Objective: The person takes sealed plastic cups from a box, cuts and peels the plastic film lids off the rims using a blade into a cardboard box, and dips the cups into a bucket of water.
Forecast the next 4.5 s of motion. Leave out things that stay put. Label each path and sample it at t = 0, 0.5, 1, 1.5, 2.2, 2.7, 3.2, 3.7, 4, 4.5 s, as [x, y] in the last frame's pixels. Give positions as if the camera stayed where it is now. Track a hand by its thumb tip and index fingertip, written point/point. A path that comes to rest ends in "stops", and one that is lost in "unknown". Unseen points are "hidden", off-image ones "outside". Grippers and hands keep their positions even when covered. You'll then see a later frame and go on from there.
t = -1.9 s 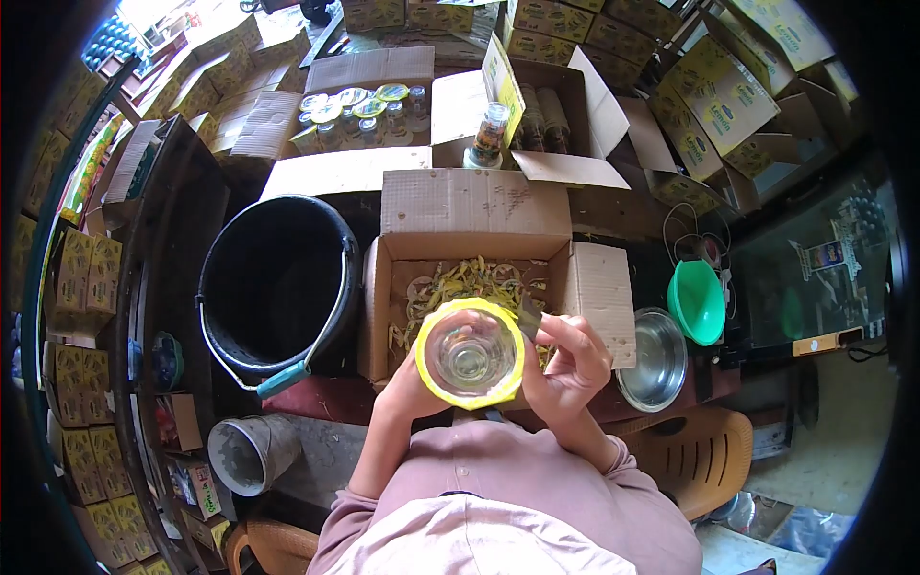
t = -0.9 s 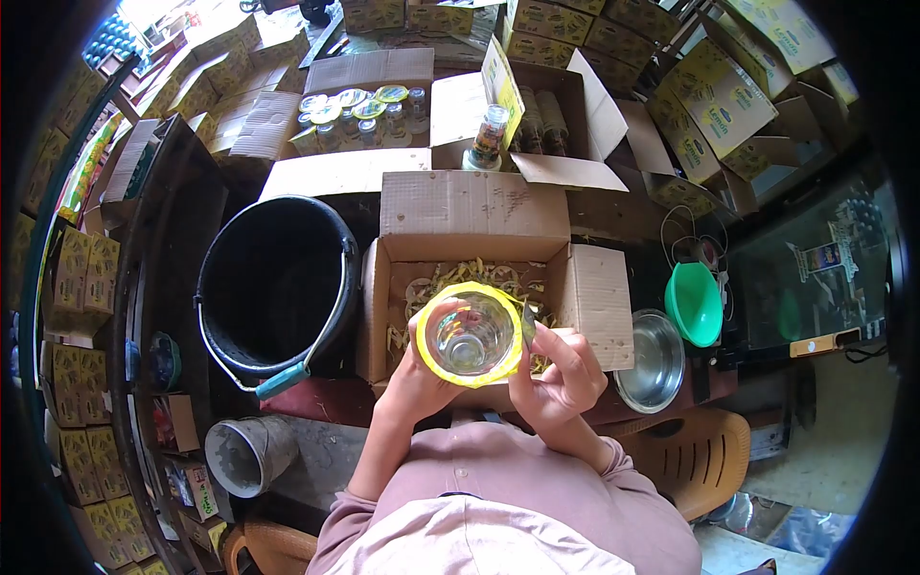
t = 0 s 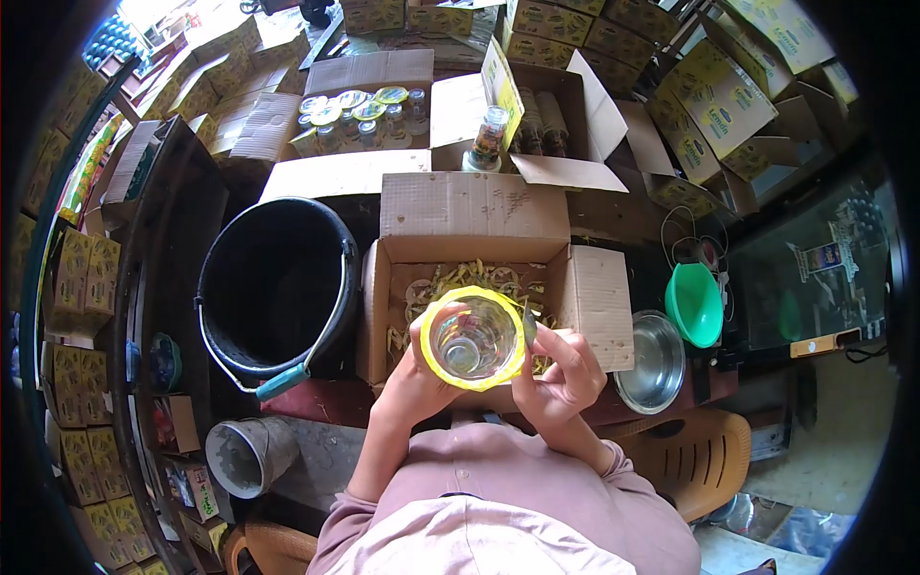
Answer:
flat metal blade: [529, 326] [529, 325] [528, 317] [524, 317] [518, 321] [509, 318] [491, 317] [505, 315] [513, 315] [512, 309]
thin yellow film strip: hidden hidden hidden hidden hidden hidden [529, 363] [550, 366] [520, 369] [525, 369]
left hand: [486, 371]/[450, 307] [486, 372]/[449, 306] [484, 377]/[450, 308] [486, 391]/[468, 313] [481, 380]/[462, 307] [486, 385]/[468, 313] [477, 396]/[475, 326] [478, 381]/[452, 309] [483, 372]/[456, 296] [491, 381]/[471, 311]
right hand: [522, 342]/[535, 326] [524, 342]/[535, 326] [520, 335]/[532, 317] [519, 337]/[530, 319] [514, 337]/[526, 323] [510, 334]/[516, 320] [505, 339]/[500, 323] [505, 335]/[510, 315] [506, 338]/[523, 316] [509, 333]/[520, 314]

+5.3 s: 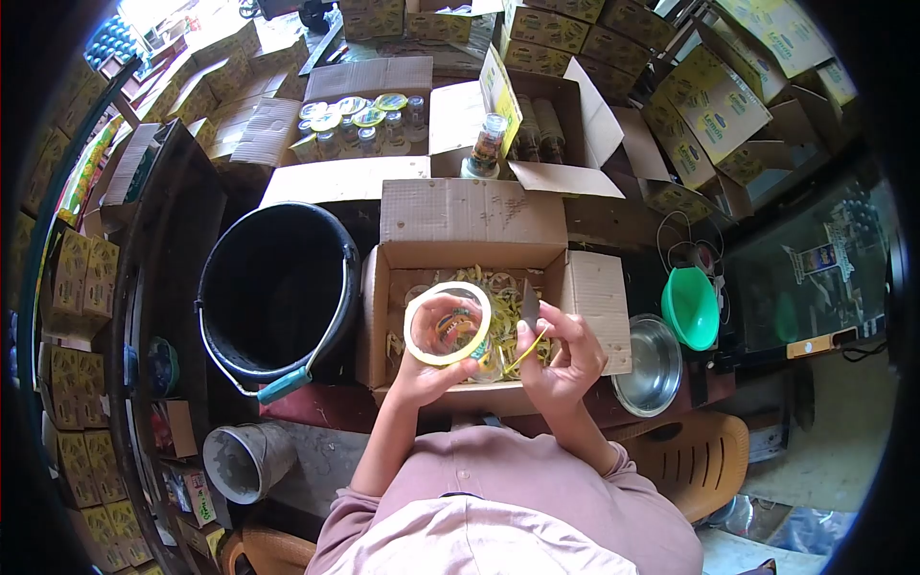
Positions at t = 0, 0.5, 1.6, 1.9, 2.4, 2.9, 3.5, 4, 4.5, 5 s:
clear plastic cup with yellow rim: [451, 328] [439, 325] [446, 321] [452, 322] [460, 328] [463, 340] [460, 354] [455, 356] [447, 354] [491, 363]
flat metal blade: [529, 305] [534, 336] [496, 327] [502, 315] [509, 309] [505, 305] [493, 317] [483, 317] [475, 316] [530, 321]
left hand: [479, 366]/[456, 299] [444, 347]/[438, 288] [462, 358]/[444, 291] [475, 356]/[457, 304] [477, 361]/[466, 311] [474, 379]/[460, 311] [481, 397]/[470, 325] [479, 396]/[469, 329] [464, 399]/[466, 329] [520, 414]/[504, 321]
right hand: [525, 326]/[541, 304] [555, 349]/[541, 308] [495, 340]/[505, 327] [500, 331]/[507, 316] [503, 333]/[511, 321] [507, 326]/[513, 313] [504, 331]/[503, 321] [498, 334]/[496, 324] [489, 335]/[486, 322] [542, 346]/[548, 334]

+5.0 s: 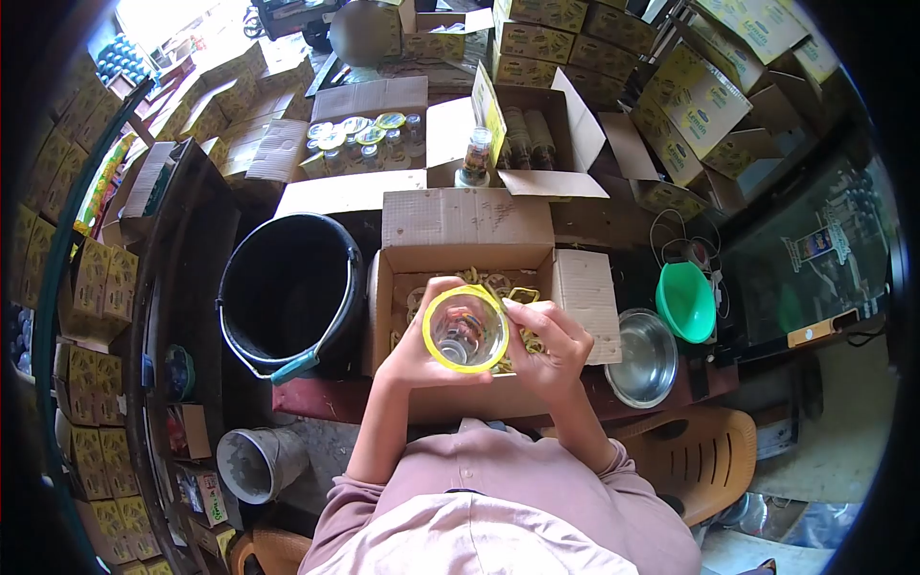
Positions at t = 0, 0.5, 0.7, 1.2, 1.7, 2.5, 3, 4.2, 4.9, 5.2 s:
clear plastic cup with yellow rim: [463, 332] [482, 337] [483, 342] [488, 330] [494, 328] [493, 334] [494, 341] [496, 328] [502, 332] [489, 323]
flat metal blade: [493, 295] [524, 315] [523, 314] [528, 296] [528, 298] [523, 296] [527, 302] [539, 307] [538, 292] [560, 271]
left hand: [489, 377]/[473, 297] [509, 369]/[486, 310] [504, 375]/[491, 314] [504, 366]/[501, 306] [517, 359]/[504, 305] [505, 374]/[499, 300] [507, 382]/[499, 300] [509, 370]/[507, 297] [510, 370]/[517, 303] [495, 362]/[502, 294]
right hand: [507, 318]/[507, 303] [533, 335]/[538, 322] [530, 332]/[533, 321] [532, 316]/[537, 306] [537, 319]/[538, 308] [531, 317]/[535, 304] [532, 323]/[536, 310] [539, 326]/[546, 316] [542, 313]/[550, 297] [552, 293]/[563, 280]

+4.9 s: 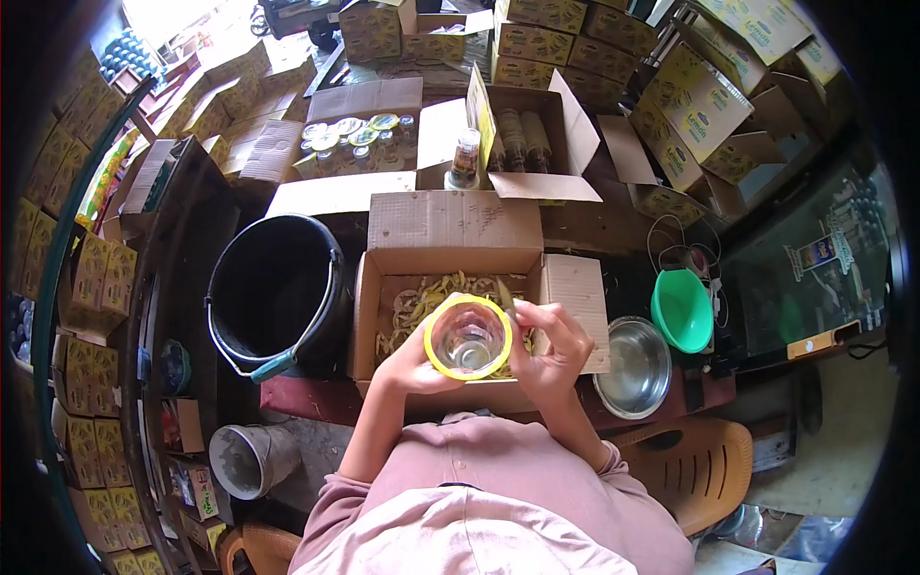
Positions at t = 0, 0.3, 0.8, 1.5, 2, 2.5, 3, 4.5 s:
clear plastic cup with yellow rim: [469, 339] [457, 330] [452, 324] [459, 326] [466, 337] [460, 327] [468, 338] [454, 334]
flat metal blade: [506, 299] [535, 278] [515, 301] [505, 311] [509, 303] [514, 306] [509, 308] [520, 322]
left hand: [475, 379]/[486, 310] [462, 370]/[472, 300] [458, 364]/[466, 293] [475, 365]/[469, 294] [477, 377]/[479, 306] [476, 368]/[468, 292] [481, 375]/[481, 306] [463, 379]/[464, 300]
right hand: [512, 321]/[517, 304] [527, 300]/[538, 287] [515, 321]/[521, 302] [502, 331]/[507, 316] [509, 325]/[515, 306] [512, 327]/[519, 312] [508, 327]/[511, 311] [521, 333]/[524, 322]

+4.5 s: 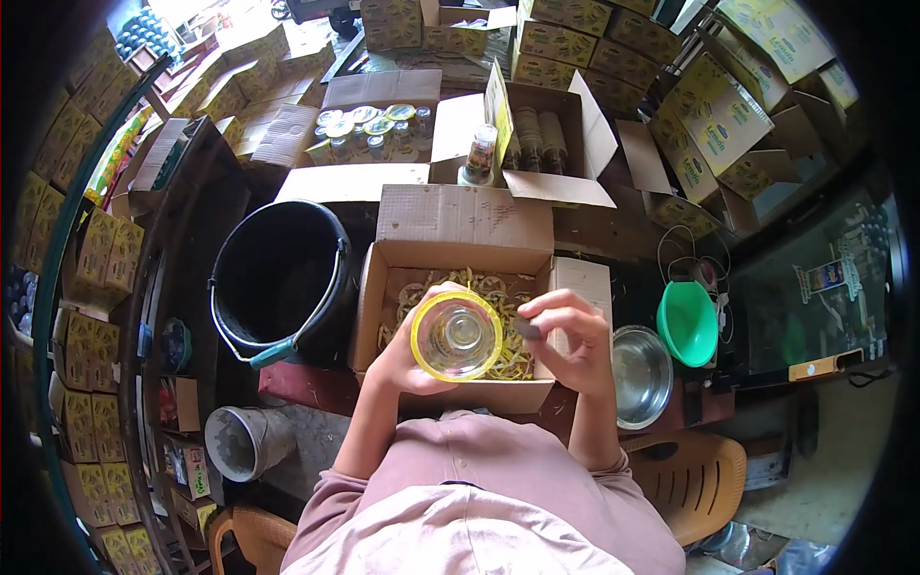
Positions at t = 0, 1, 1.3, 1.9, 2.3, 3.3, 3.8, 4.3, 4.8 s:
clear plastic cup with yellow rim: [459, 335] [465, 333] [455, 328] [294, 272] [281, 270] [481, 121] [483, 134] [485, 145] [485, 145]
flat metal blade: [526, 328] [517, 303] [524, 289] [519, 325] [513, 335] [532, 316] [536, 301] [526, 298] [521, 285]
left hand: [464, 381]/[470, 300] [475, 375]/[480, 303] [471, 367]/[464, 294] [259, 284]/[273, 254] [258, 291]/[267, 261] [471, 130]/[469, 108] [491, 167]/[491, 154] [445, 123]/[428, 123] [387, 154]/[362, 146]
right hand: [526, 339]/[530, 328] [515, 319]/[521, 303] [519, 313]/[519, 297] [526, 337]/[523, 322] [521, 347]/[517, 332] [535, 327]/[535, 313] [540, 314]/[540, 300] [530, 309]/[529, 295] [524, 295]/[523, 283]

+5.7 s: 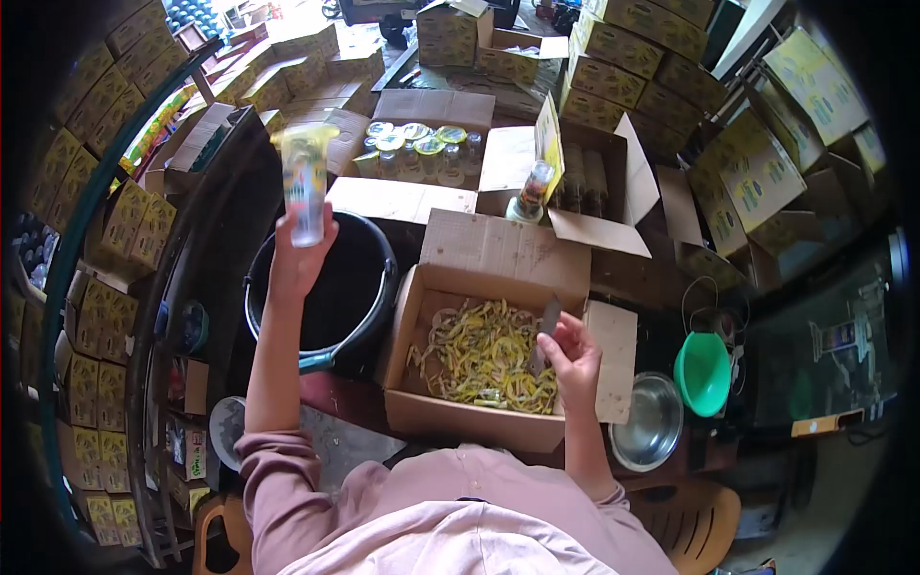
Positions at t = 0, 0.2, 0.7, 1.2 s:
flat metal blade: [546, 329] [514, 330] [325, 274] [291, 280]
plastic cup with yellow film lid: [305, 183] [297, 280] [294, 292] [290, 295]
left hand: [287, 213]/[309, 194] [306, 308]/[306, 253] [325, 303]/[316, 279] [330, 307]/[316, 275]
right hand: [540, 338]/[552, 314] [510, 339]/[520, 311] [352, 290]/[329, 266] [318, 289]/[301, 280]

